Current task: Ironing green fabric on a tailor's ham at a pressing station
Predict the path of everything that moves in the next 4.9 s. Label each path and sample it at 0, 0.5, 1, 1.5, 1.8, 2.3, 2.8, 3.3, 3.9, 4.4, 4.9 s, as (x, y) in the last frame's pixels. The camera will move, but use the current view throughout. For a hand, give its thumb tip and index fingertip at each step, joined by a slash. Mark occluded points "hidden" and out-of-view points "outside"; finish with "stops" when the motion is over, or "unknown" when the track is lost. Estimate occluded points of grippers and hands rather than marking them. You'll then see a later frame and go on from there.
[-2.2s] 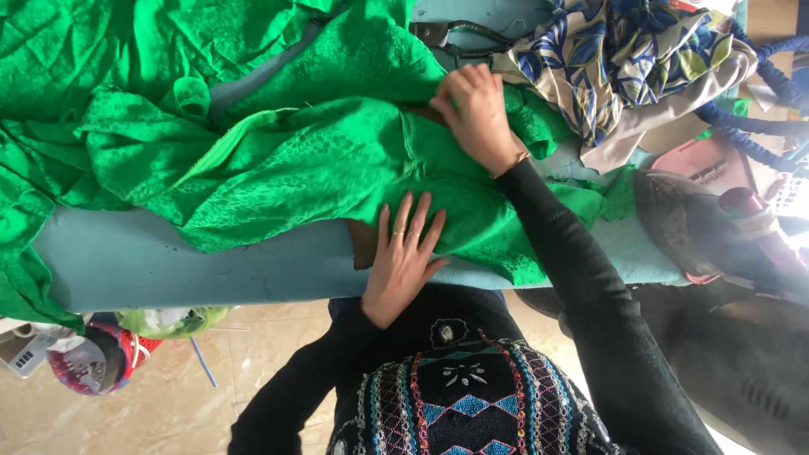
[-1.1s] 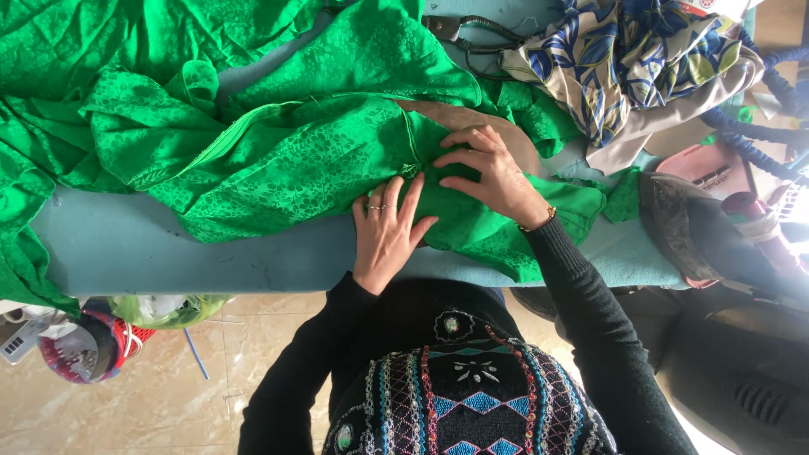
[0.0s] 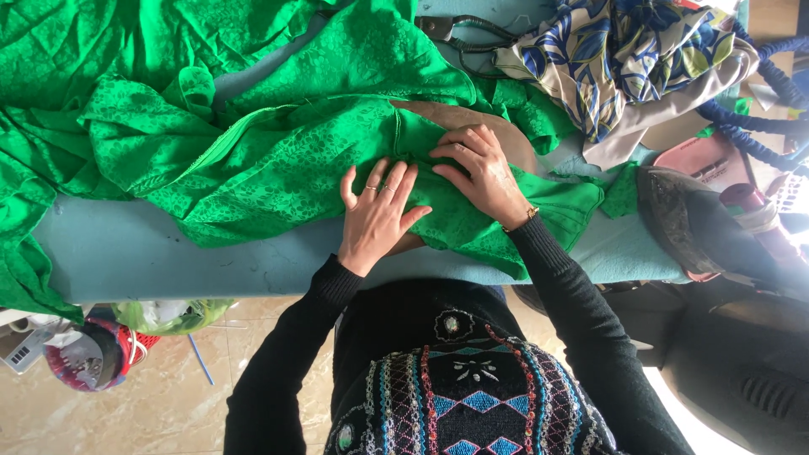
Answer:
green patterned satin garment: (312, 162) (317, 162) (326, 167) (333, 173) (330, 175) (335, 170) (329, 165) (302, 172) (292, 166) (290, 157) (292, 156)
steam iron with red handle: (723, 230) (723, 230) (723, 230) (723, 230) (727, 238) (585, 278) (542, 260) (504, 242) (490, 235) (485, 225) (483, 221)
left hand: (433, 208)/(414, 168) (432, 217)/(419, 172) (439, 225)/(432, 180) (499, 243)/(495, 199) (494, 245)/(495, 204) (494, 245)/(491, 203) (448, 225)/(441, 186) (406, 171)/(410, 150) (397, 163)/(376, 153) (375, 163)/(367, 162) (371, 162)/(361, 158)
right hand: (432, 167)/(434, 154) (490, 230)/(499, 193) (523, 237)/(539, 197) (738, 212)/(788, 183) (732, 218)/(743, 186) (580, 276)/(606, 248) (525, 261)/(555, 239) (488, 241)/(521, 221) (468, 236)/(504, 214) (464, 224)/(500, 204) (462, 220)/(501, 200)

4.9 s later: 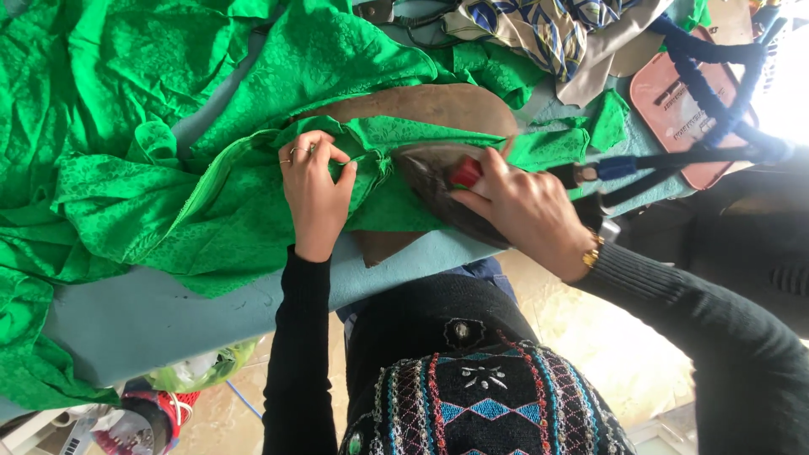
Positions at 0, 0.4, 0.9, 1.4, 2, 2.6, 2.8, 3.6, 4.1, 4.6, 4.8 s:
green patterned satin garment: (271, 183) (273, 184) (284, 188) (296, 183) (284, 192) (281, 190) (277, 189) stops
steam iron with red handle: (478, 193) (553, 209) (608, 236) (604, 235) (588, 227) (543, 209) (517, 208) (535, 209) (498, 208) (501, 207) (507, 212)
left hand: (350, 167)/(340, 166) (353, 167)/(342, 165) (362, 154)/(353, 135) (320, 116)/(304, 114) (434, 249)/(442, 216) (404, 206)/(389, 152) (402, 209)/(393, 163) (428, 208)/(411, 175) (416, 201)/(406, 169) (350, 165)/(345, 149) (362, 165)/(359, 149)
right hand: (457, 199)/(490, 167) (544, 213)/(572, 189) (603, 236)/(628, 212) (605, 243)/(626, 217) (582, 235)/(600, 203) (532, 215)/(558, 187) (505, 215)/(531, 183) (526, 213)/(551, 185) (481, 214)/(507, 182) (488, 222)/(509, 188) (494, 230)/(516, 193)

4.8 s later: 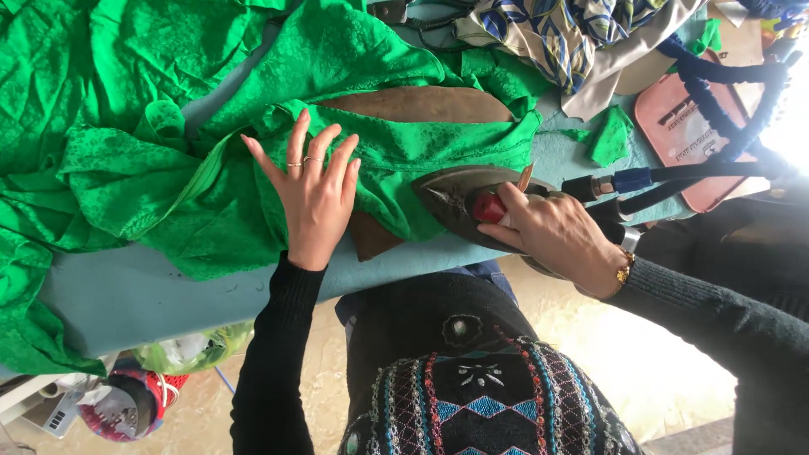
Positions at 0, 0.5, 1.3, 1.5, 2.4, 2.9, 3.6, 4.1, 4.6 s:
green patterned satin garment: (268, 171) (288, 169) (294, 160) (295, 162) (232, 192) (219, 153) (282, 166) stops
steam iron with red handle: (499, 215) (584, 230) (730, 158) stops
left hand: (358, 155)/(356, 139) (403, 170)/(402, 155) (526, 154)/(525, 159) (553, 156)/(549, 153) (335, 151)/(328, 143) unknown
right hand: (483, 229)/(507, 195) (583, 227)/(595, 201) (738, 120)/(756, 85) (646, 143)/(677, 101) (465, 200)/(468, 178) outside (493, 159)/(481, 114) (512, 151)/(507, 141) (477, 121)/(488, 117)

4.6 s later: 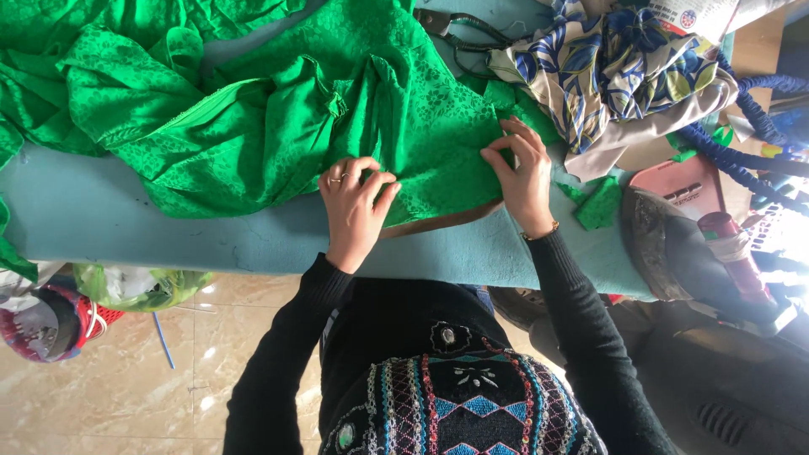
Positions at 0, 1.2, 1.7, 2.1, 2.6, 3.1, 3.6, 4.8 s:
steam iron with red handle: (698, 255) (698, 255) (669, 257) (531, 207) (472, 220) (495, 223) (522, 239) (484, 218)
left hand: (398, 187)/(390, 182) (413, 246)/(428, 207) (414, 246)/(430, 211) (411, 244)/(424, 208) (362, 223)/(365, 195) (335, 218)/(337, 204) (347, 222)/(353, 211) (337, 194)/(343, 185)
right hand: (483, 151)/(495, 150) (670, 194)/(664, 174) (668, 236)/(674, 212) (528, 222)/(541, 193) (450, 251)/(468, 222) (481, 253)/(498, 224) (508, 262)/(531, 239) (449, 261)/(474, 234)

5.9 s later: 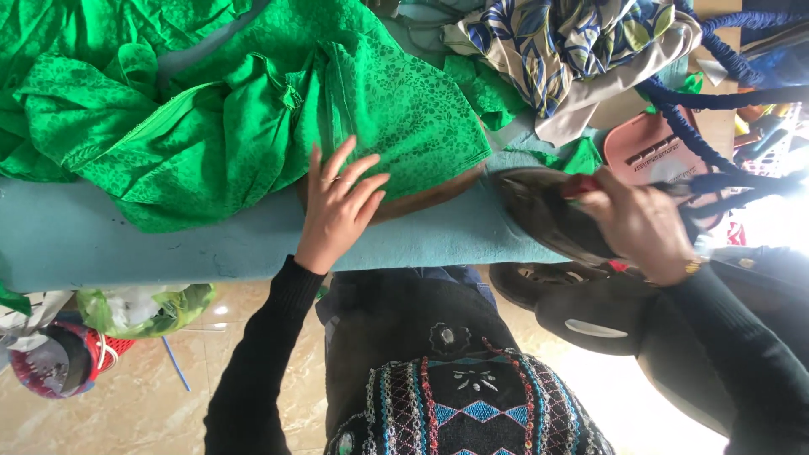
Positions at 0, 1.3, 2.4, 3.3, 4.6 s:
green patterned satin garment: (253, 129) (237, 113) hidden (245, 127) (238, 118)
steam iron with red handle: (582, 215) (678, 205) (678, 205) (677, 180) (420, 173)
left hand: (384, 191)/(387, 181) (338, 11)/(344, 19) unknown
right hand: (583, 197)/(594, 187) (430, 199)/(458, 143) unknown

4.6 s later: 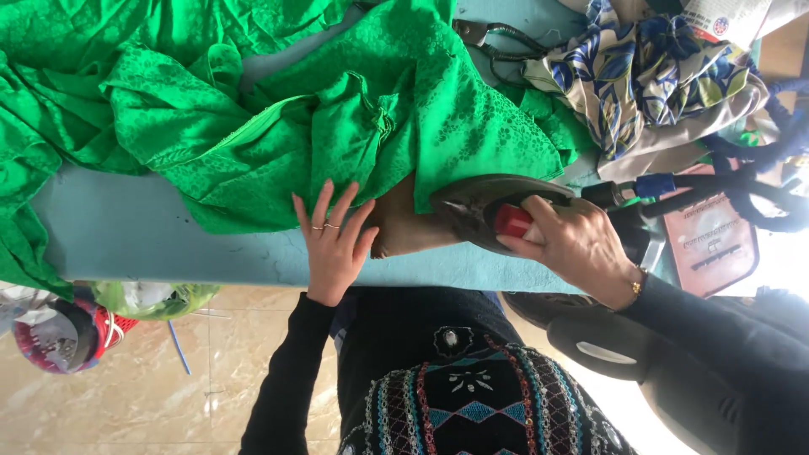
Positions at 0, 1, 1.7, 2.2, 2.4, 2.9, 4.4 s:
steam iron with red handle: (525, 217) (514, 227) (567, 216) (565, 193) (561, 195) (552, 204) (735, 239)
left hand: (380, 226)/(376, 200) (374, 172)/(362, 148) (377, 173)/(363, 150) (374, 172)/(363, 149) (374, 171)/(362, 147) (379, 179)/(357, 147) (384, 192)/(382, 165)
right hand: (505, 239)/(530, 215) (498, 247)/(529, 228) (546, 230)/(576, 203) (533, 228)/(558, 198) (526, 223)/(556, 198) (507, 260)/(541, 220) (778, 202)/(759, 208)

